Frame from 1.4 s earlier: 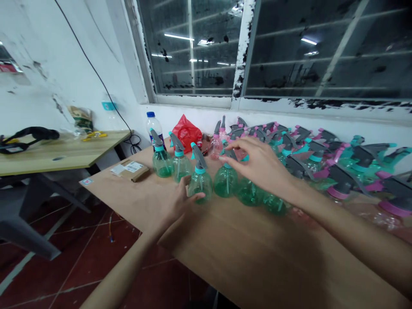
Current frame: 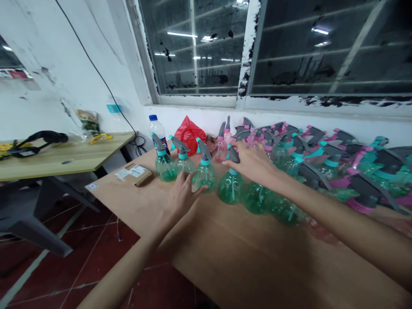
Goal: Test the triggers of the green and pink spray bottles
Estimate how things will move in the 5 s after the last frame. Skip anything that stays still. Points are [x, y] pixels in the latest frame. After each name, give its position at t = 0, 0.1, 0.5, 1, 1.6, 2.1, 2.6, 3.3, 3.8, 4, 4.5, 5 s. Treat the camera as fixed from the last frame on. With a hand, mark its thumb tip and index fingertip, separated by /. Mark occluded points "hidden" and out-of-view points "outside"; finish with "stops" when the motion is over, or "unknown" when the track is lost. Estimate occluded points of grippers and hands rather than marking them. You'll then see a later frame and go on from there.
green spray bottle with grey trigger head: [230, 182] [231, 182] [231, 184] [249, 225] [353, 288] [376, 286] [385, 291] [375, 279] [378, 283] [375, 279] [377, 274] [377, 271]
left hand: [205, 186]/[197, 172] [201, 191]/[195, 179] [200, 214]/[197, 204] [255, 250]/[238, 208] outside/[319, 249] [285, 285]/[281, 238] [278, 274]/[279, 237] [279, 266]/[273, 236] [277, 262]/[273, 235] [276, 265]/[276, 235] stops
right hand: [226, 161]/[233, 143] [227, 161]/[232, 144] [228, 163]/[232, 150] [245, 202]/[247, 191] [359, 277]/[337, 229] [361, 261]/[345, 244] [367, 257]/[364, 261] [357, 253]/[352, 243] [365, 257]/[352, 253] [362, 252]/[350, 251] [362, 247]/[349, 238] [359, 242]/[352, 239]

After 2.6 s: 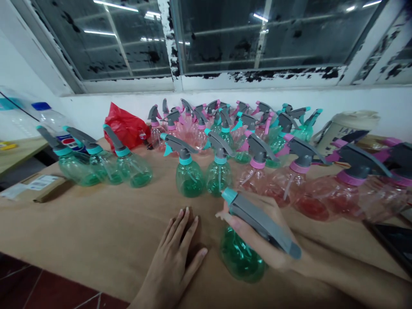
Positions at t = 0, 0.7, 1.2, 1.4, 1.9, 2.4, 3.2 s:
green spray bottle with grey trigger head: [245, 243] [243, 234] [246, 237] [248, 233] [249, 228] stops
left hand: [202, 252]/[200, 218] [202, 244]/[199, 218] [200, 242]/[199, 217] [200, 245]/[201, 216] [202, 243]/[200, 216] stops
right hand: [228, 218]/[224, 224] [227, 216]/[221, 209] [232, 218]/[221, 219] [234, 213]/[224, 216] [236, 209]/[225, 203] [232, 205]/[229, 204] [232, 207]/[225, 196]

